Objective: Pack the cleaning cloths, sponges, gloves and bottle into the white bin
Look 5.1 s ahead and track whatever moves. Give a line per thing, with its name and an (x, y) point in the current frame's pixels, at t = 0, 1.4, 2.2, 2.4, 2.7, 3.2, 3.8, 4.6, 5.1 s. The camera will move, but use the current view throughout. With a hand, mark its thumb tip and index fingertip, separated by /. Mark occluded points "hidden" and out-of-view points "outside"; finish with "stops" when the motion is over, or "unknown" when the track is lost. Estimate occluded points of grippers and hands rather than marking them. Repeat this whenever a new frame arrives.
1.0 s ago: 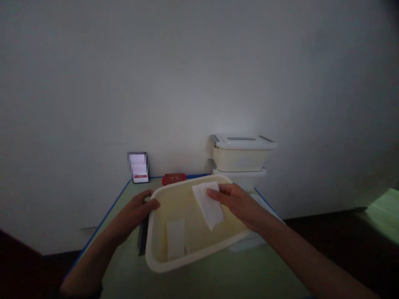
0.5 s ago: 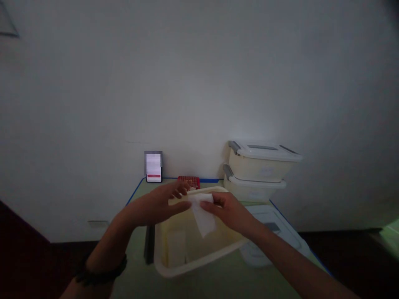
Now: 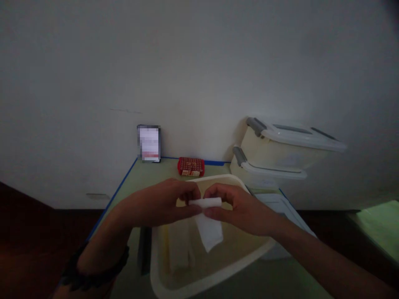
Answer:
open white plastic bin: (206, 243) (204, 234) (205, 233) (205, 226) (217, 220) (288, 214) (279, 213) (284, 215) (284, 215)
folded white cloth: (209, 223) (202, 238) (202, 227) (204, 220) (214, 215) (264, 216) (260, 215) (260, 218) (260, 218)
left hand: (200, 208)/(196, 206) (186, 190)/(193, 181) (181, 186)/(181, 184) (181, 180)/(180, 183) (191, 176)/(190, 177) (233, 177)/(232, 172) (237, 180)/(234, 176) (169, 178)/(169, 181) (174, 165)/(169, 157)
right hand: (206, 214)/(202, 206) (195, 245)/(198, 242) (220, 213)/(215, 210) (243, 195)/(235, 191) (271, 195)/(251, 187) (333, 196)/(318, 188) (330, 198)/(318, 191) (186, 210)/(173, 200) (189, 201)/(184, 191)

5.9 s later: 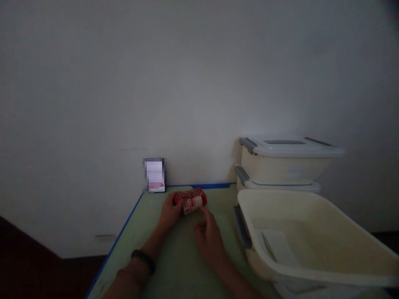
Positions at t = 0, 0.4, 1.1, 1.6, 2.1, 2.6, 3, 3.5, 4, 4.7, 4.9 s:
red rolled cloth pack with label: (190, 201) (192, 212) (196, 217) (189, 217) (193, 227) (190, 227) (194, 226) (195, 227) (196, 227) (191, 227) (192, 228)
left hand: (186, 198)/(184, 194) (180, 216)/(186, 213) (188, 225)/(183, 203) (178, 220)/(181, 206) (190, 238)/(184, 204) (198, 247)/(182, 204) (198, 255)/(184, 204) (199, 254)/(186, 208) (197, 254)/(184, 204) (186, 226)/(180, 201) (185, 225)/(181, 202)
right hand: (199, 224)/(200, 208) (193, 224)/(199, 202) (188, 233)/(203, 200) (191, 228)/(199, 203) unknown

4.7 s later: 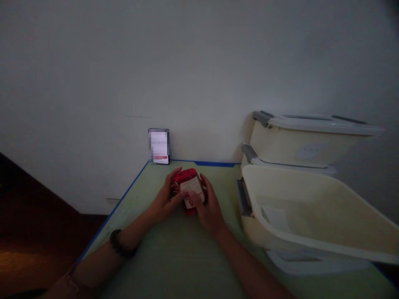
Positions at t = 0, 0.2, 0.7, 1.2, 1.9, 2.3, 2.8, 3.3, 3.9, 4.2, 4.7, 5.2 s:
open white plastic bin: (310, 217) (310, 217) (310, 217) (310, 217) (310, 217) (299, 214) (233, 196) (197, 200) (198, 203) (199, 202) (200, 205) (204, 205)
folded white cloth: (277, 220) (277, 220) (277, 220) (277, 220) (277, 220) (280, 224) (226, 206) (194, 212) (195, 208) (196, 205) (198, 207) (200, 206)
red rolled cloth pack with label: (190, 191) (191, 191) (193, 183) (186, 185) (306, 162) (316, 189) (285, 179) (219, 187) (221, 198) (220, 199) (219, 201) (222, 199)
left hand: (184, 191)/(181, 169) (184, 189)/(182, 170) (179, 184)/(184, 181) (168, 178)/(177, 170) (291, 163)/(284, 149) (258, 176)/(247, 162) (197, 161)/(202, 160) (166, 168)/(167, 169) (174, 165)/(174, 164) (177, 165)/(176, 165) (179, 164)/(179, 164) (180, 165)/(181, 164)
right hand: (192, 193)/(199, 175) (193, 192)/(198, 175) (189, 197)/(206, 175) (179, 198)/(208, 163) (311, 158)/(309, 132) (312, 189)/(313, 163) (282, 175)/(283, 156) (212, 178)/(224, 162) (208, 192)/(211, 177) (208, 195)/(212, 178) (218, 226)/(206, 180) (225, 219)/(208, 181)

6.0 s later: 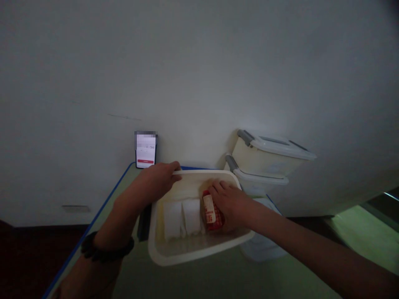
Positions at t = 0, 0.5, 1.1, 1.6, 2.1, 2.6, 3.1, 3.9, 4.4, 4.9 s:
open white plastic bin: (198, 216) (200, 217) (203, 220) (202, 220) (203, 218) (196, 210) (193, 204) (202, 213) (206, 208) (208, 208)
folded white cloth: (193, 216) (194, 221) (197, 232) (196, 232) (196, 229) (191, 208) (190, 207) (195, 217) (199, 214) (196, 213)
red rolled cloth pack with label: (214, 209) (216, 212) (219, 224) (217, 224) (213, 219) (211, 203) (214, 200) (222, 210) stops
white bin lid with grey handle: (263, 230) (263, 230) (263, 230) (263, 230) (263, 230) (263, 230) (263, 230) (266, 229) (270, 230) (305, 223)
left hand: (179, 176)/(178, 174) (179, 178)/(178, 176) (182, 183)/(180, 183) (183, 183)/(183, 183) (181, 183)/(182, 183) (179, 172)/(179, 168) (175, 168)/(174, 165) (181, 171)/(182, 167) (186, 178)/(186, 170) (187, 174)/(186, 167)
right hand: (218, 232)/(206, 192) (212, 230)/(203, 195) (223, 248)/(201, 202) (216, 246)/(204, 202) (214, 237)/(202, 203) (219, 212)/(208, 189) (247, 193)/(239, 186) (264, 223)/(252, 217) (270, 227)/(262, 221) (299, 218)/(292, 212)

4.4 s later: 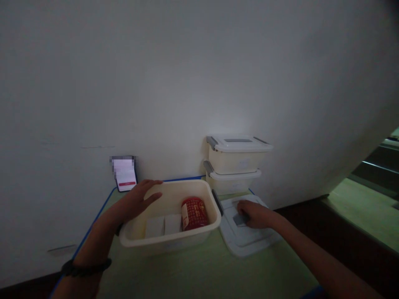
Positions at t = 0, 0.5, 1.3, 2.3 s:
white bin lid with grey handle: (248, 224) (265, 209) (144, 160) (163, 163)
left hand: (159, 193)/(161, 185) (159, 189)/(160, 183) (119, 171)/(120, 158) (104, 165)/(137, 168)
right hand: (252, 221)/(244, 218) (266, 206)/(259, 202) (213, 158)/(203, 152) (204, 174)/(199, 174)

